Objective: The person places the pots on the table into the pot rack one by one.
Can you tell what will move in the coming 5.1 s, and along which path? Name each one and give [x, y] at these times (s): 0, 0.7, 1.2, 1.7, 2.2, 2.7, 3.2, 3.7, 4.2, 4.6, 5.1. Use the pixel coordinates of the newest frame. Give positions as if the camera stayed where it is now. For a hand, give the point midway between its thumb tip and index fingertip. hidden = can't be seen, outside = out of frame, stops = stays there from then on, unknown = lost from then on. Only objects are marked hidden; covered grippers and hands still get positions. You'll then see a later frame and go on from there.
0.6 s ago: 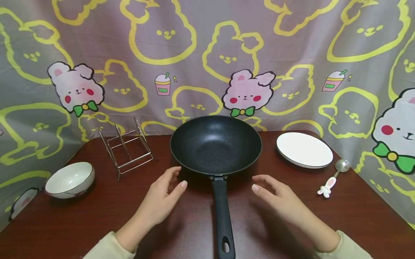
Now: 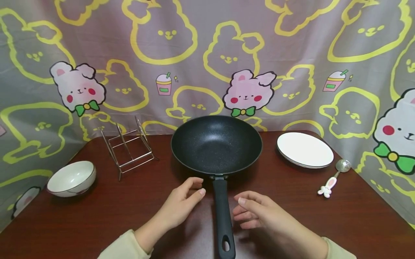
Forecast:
black wok with long handle: [217, 147] [216, 147] [216, 147] [216, 147] [217, 147] [217, 147] [215, 147] [213, 143] [211, 138] [211, 133] [209, 124]
left hand: [205, 186] [218, 185] [221, 185] [224, 186] [225, 186] [227, 186] [225, 186] [224, 184] [222, 181] [222, 180] [219, 176]
right hand: [236, 200] [217, 214] [214, 215] [213, 208] [216, 205] [219, 209] [217, 211] [216, 211] [215, 210] [214, 211] [212, 212]

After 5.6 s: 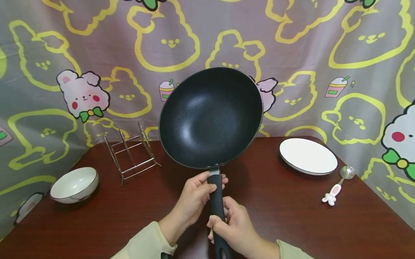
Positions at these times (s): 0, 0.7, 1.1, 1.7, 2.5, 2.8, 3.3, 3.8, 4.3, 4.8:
black wok with long handle: [211, 121] [204, 111] [198, 107] [190, 102] [167, 91] [146, 91] [124, 88] [111, 91] [109, 95] [110, 102]
left hand: [218, 179] [218, 175] [216, 175] [208, 173] [196, 167] [188, 166] [172, 163] [160, 161] [153, 159] [150, 162]
right hand: [211, 217] [208, 214] [207, 212] [201, 210] [191, 200] [185, 198] [170, 195] [158, 195] [151, 192] [147, 195]

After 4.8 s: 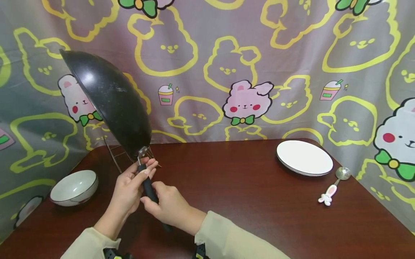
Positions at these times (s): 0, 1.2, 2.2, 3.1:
black wok with long handle: [112, 105] [105, 120] [103, 124] [104, 124]
left hand: [149, 163] [148, 169] [143, 172] [143, 170]

